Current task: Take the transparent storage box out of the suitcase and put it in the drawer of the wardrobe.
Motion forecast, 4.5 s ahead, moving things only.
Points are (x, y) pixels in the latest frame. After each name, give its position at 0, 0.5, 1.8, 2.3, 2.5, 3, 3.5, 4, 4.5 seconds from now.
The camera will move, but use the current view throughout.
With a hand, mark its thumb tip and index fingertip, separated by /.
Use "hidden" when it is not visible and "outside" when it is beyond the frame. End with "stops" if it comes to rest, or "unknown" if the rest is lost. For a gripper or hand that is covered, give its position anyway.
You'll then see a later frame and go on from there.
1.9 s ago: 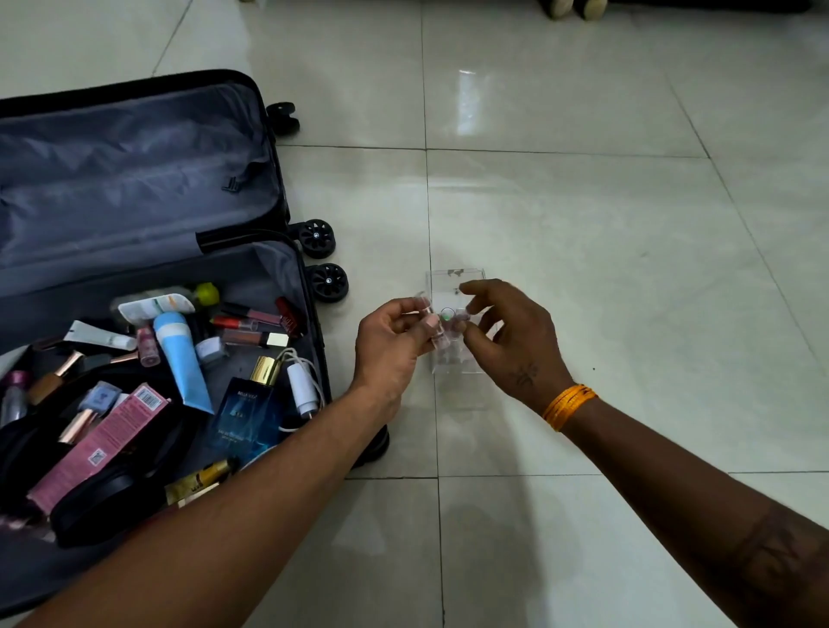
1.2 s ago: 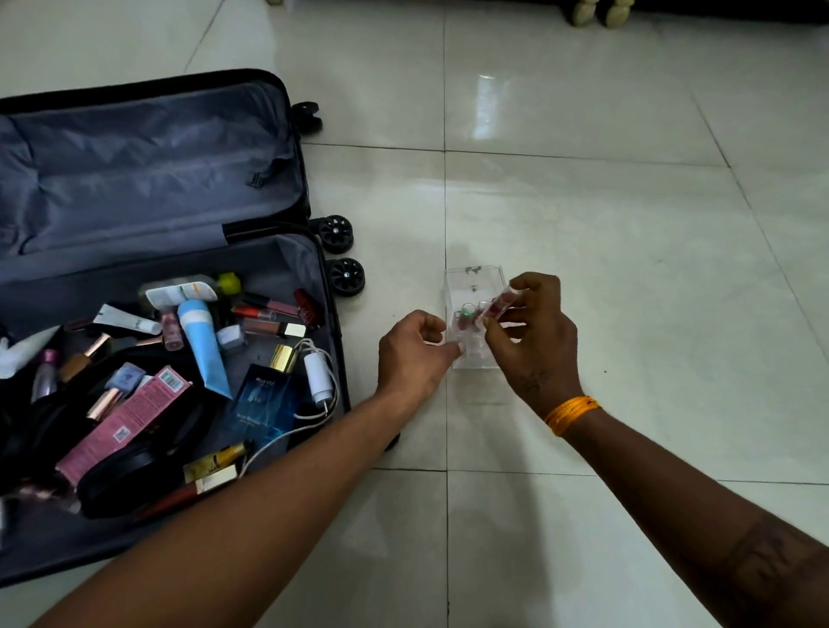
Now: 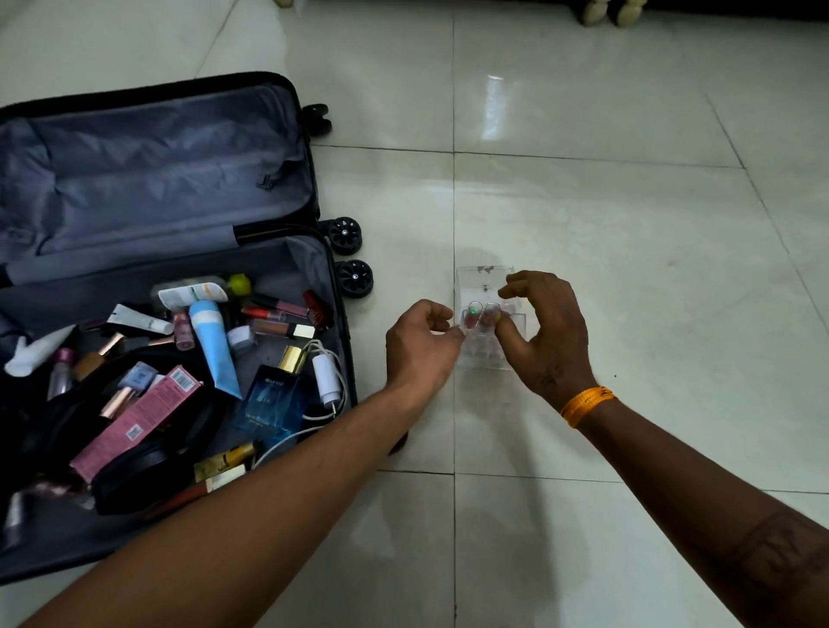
small pink lip gloss: (183, 330) hidden (157, 324) (127, 323) (120, 339) hidden hidden hidden hidden
clear-capped pink lip gloss: hidden (55, 487) (55, 487) (55, 487) (55, 487) (57, 495) (59, 504) outside outside
clear lip gloss tube: (14, 518) (14, 518) (14, 518) (14, 518) (14, 518) (14, 518) (14, 518) (14, 518) outside
left hand: (465, 321)/(451, 314) (271, 299)/(278, 292) (129, 318)/(142, 311) (91, 347)/(103, 341) (73, 363)/(79, 361) (35, 508)/(65, 490) (4, 512)/(29, 499) outside (14, 523)/outside
right hand: (501, 311)/(504, 294) (302, 303)/(296, 290) (149, 326)/(176, 312) (127, 323)/(166, 331) (119, 337)/(135, 330) (97, 401)/(128, 401) (78, 407)/(107, 415) (62, 388)/(93, 402) (82, 395)/(106, 411)

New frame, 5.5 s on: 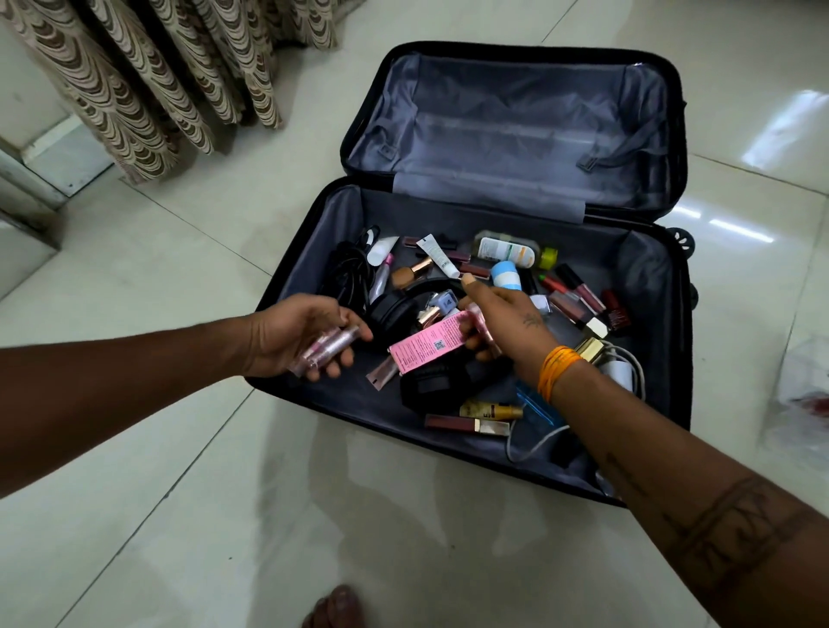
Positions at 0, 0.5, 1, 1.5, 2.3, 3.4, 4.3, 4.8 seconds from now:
clear-capped pink lip gloss: (332, 346) (416, 292) (445, 296) hidden hidden hidden hidden hidden
clear lip gloss tube: (311, 352) (405, 294) hidden hidden hidden hidden hidden hidden
red lip balm with green tip: (553, 284) (553, 284) (552, 285) (592, 263) (616, 257) (492, 261) (464, 290) (493, 308)
yellow bottle with green cap: (512, 251) (512, 251) (512, 251) (512, 251) (520, 243) (585, 272) stops
small white tube: (438, 255) (438, 255) (438, 255) (438, 255) (438, 255) (445, 252) (469, 238) (469, 238)
pink carton: (429, 343) (429, 343) (429, 343) (429, 343) (429, 343) (429, 343) (429, 343) (428, 368)
left hand: (342, 331)/(365, 341) (466, 284)/(460, 273) (495, 287)/(484, 280) (537, 288)/(530, 283) (550, 292)/(549, 274) (428, 246)/(425, 238) (447, 330)/(431, 298) (453, 377)/(438, 347)
right hand: (465, 278)/(461, 308) (543, 301)/(548, 291) (551, 287)/(572, 289) (593, 256)/(610, 270) (622, 263)/(626, 263) (494, 276)/(499, 286) (467, 302)/(472, 305) (495, 323)/(499, 325)

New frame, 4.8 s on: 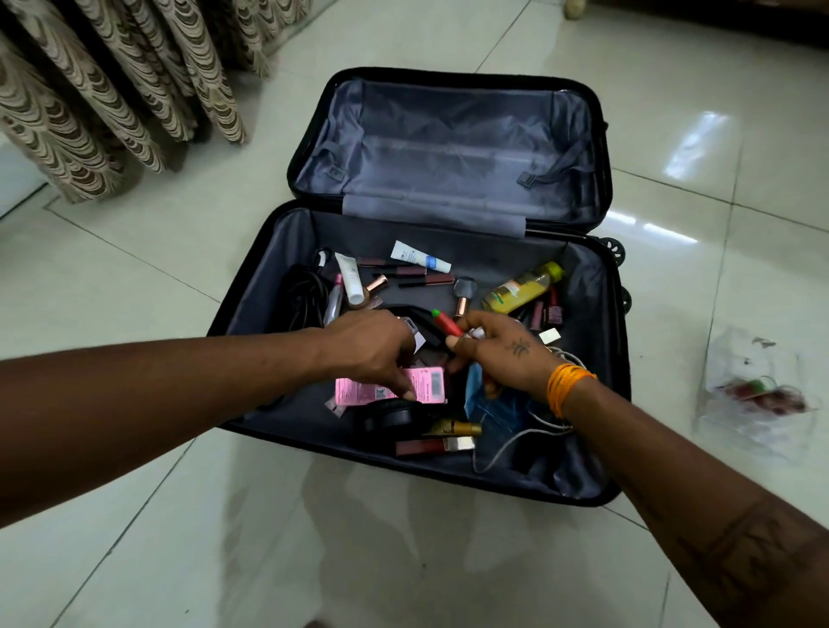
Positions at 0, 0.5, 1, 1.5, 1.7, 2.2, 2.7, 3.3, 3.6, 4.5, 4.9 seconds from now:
clear-capped pink lip gloss: hidden hidden hidden hidden hidden hidden hidden (388, 255) (395, 281) (421, 272) (487, 253)
clear lip gloss tube: hidden hidden hidden hidden hidden hidden hidden (345, 281) (350, 283) (367, 287) (393, 306)
red lip balm with green tip: (447, 324) (444, 322) (424, 324) (410, 331) (427, 307) (494, 328) (471, 280) (407, 279) (432, 265) (454, 329) hidden
pink carton: (389, 387) (321, 378) (315, 361) stops
black headphones: (395, 401) (395, 401) (395, 401) (395, 401) (371, 360) (435, 351) (436, 348) (428, 358) stops
left hand: (413, 395)/(397, 365) (306, 377)/(324, 362) (312, 348)/(312, 333) (340, 348)/(311, 318) (353, 302)/(336, 295) (369, 293)/(368, 292) (370, 288)/(362, 282) (393, 251)/(389, 238) (382, 297)/(385, 275) (430, 262)/(428, 246) (463, 284)/(464, 247)
right hand: (450, 338)/(454, 340) (448, 334)/(453, 342) (423, 339)/(427, 346) (411, 344)/(415, 353) (433, 319)/(437, 330) (502, 351)/(502, 357) (469, 300)/(479, 295) (416, 292)/(423, 292) (437, 283)/(453, 280) (420, 295)/(425, 267) (469, 267)/(487, 236)

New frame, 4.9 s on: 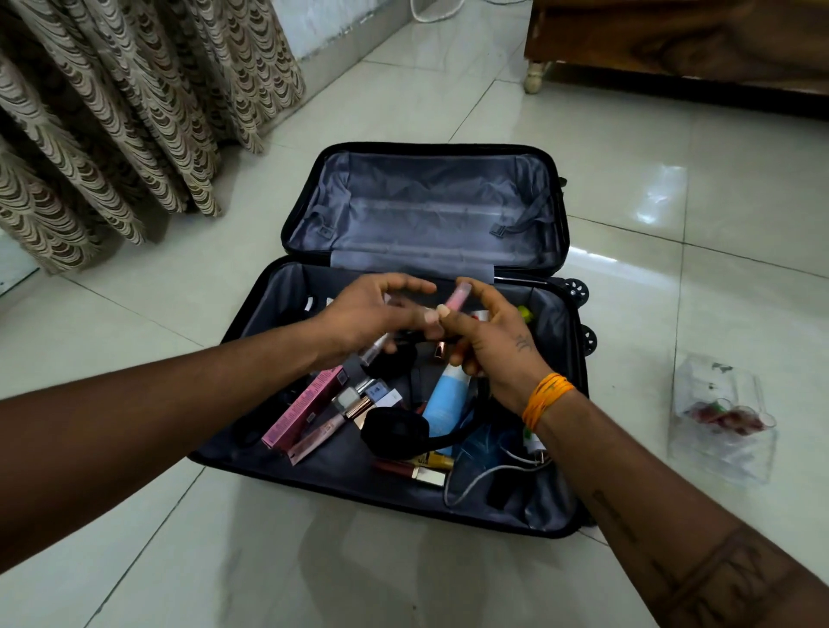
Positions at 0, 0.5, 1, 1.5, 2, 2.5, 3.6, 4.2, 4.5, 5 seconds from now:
small pink lip gloss: hidden hidden hidden hidden hidden hidden hidden outside (818, 438) (799, 435)
clear-capped pink lip gloss: (456, 298) (450, 329) (468, 308) (825, 351) outside (802, 422) (794, 428) (800, 427) (800, 427) hidden
clear lip gloss tube: (374, 348) (407, 333) (440, 318) (675, 344) (696, 424) (692, 445) (695, 454) (733, 439) (724, 442) (734, 445)
left hand: (435, 325)/(436, 293) (453, 354)/(464, 297) (473, 352)/(481, 281) (713, 338)/(701, 345) (699, 415)/(711, 408) (701, 428)/(707, 422) (706, 437)/(709, 428) (728, 434)/(731, 438) (727, 434)/(727, 438) (744, 436)/(726, 435)
right hand: (440, 310)/(456, 282) (450, 309)/(445, 301) (468, 316)/(465, 297) (814, 363)/outside (807, 436)/outside (786, 430)/(806, 418) (788, 427)/(796, 422) outside (822, 440)/outside (809, 449)/(822, 443)

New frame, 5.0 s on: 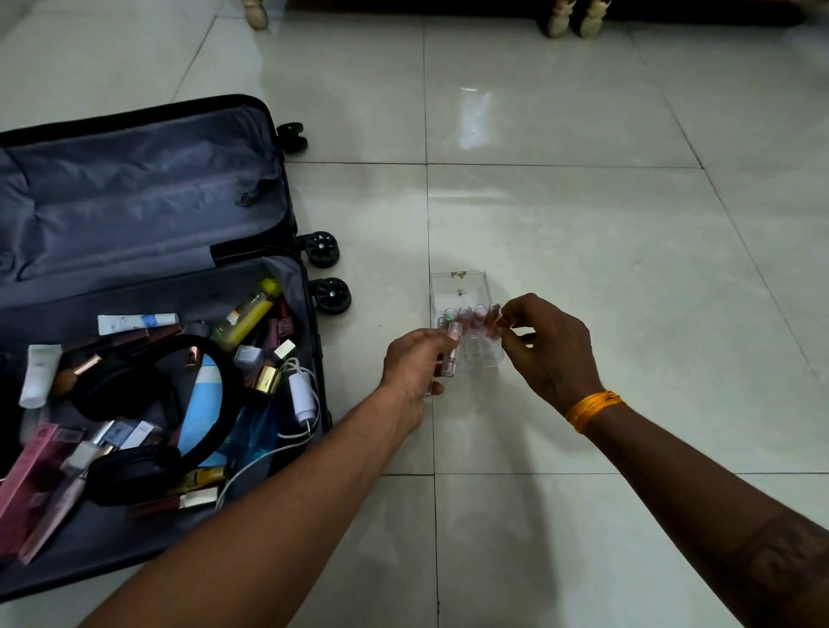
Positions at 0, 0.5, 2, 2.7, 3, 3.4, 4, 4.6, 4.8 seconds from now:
transparent storage box: (464, 320) (464, 320) (464, 320) (470, 320) (478, 318) (485, 322) (492, 332) (487, 345) (486, 337)
small pink lip gloss: (492, 320) hidden hidden (508, 332) (508, 332) (508, 332) hidden hidden hidden
clear lip gloss tube: (451, 348) (476, 347) (488, 330) (492, 333) (492, 333) (492, 333) hidden hidden hidden
left hand: (458, 336)/(453, 339) (474, 340)/(471, 339) (477, 326)/(478, 311) (476, 366)/(441, 328) (476, 362)/(448, 316) (480, 365)/(455, 316) (477, 367)/(457, 323) (459, 330)/(463, 340) (463, 322)/(455, 325)
right hand: (502, 328)/(507, 321) (481, 332)/(479, 323) (507, 318)/(509, 318) (491, 303)/(491, 293) (498, 294)/(502, 280) (507, 262)/(499, 297) (508, 363)/(504, 291) (503, 349)/(511, 369) (501, 342)/(502, 357)

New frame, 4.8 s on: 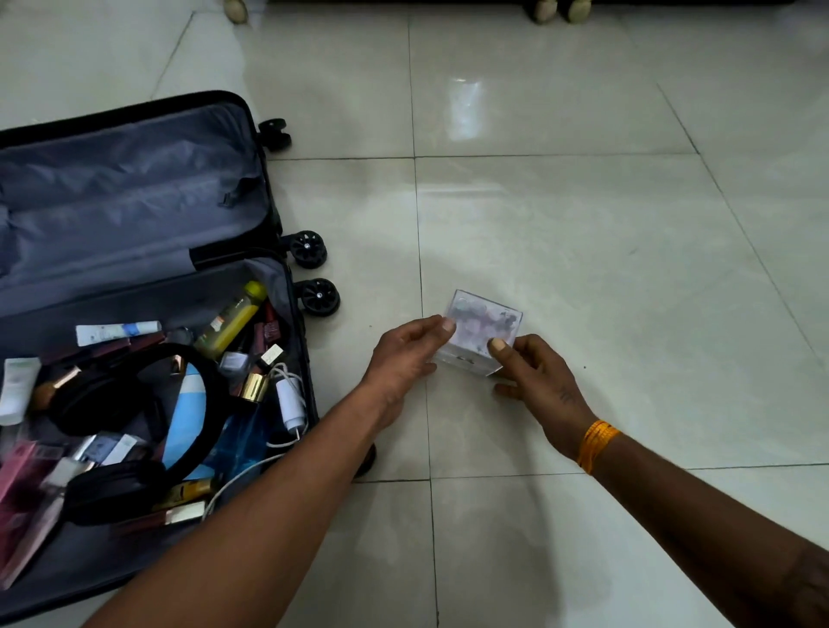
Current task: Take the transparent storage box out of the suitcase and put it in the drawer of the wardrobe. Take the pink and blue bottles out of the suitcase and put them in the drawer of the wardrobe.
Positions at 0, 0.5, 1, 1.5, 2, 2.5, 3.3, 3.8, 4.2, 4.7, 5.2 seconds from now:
transparent storage box: (478, 333) (366, 189) hidden hidden hidden hidden hidden hidden hidden hidden hidden
left hand: (453, 319)/(446, 321) (324, 182)/(325, 202) unknown
right hand: (493, 338)/(495, 353) (402, 178)/(399, 208) unknown

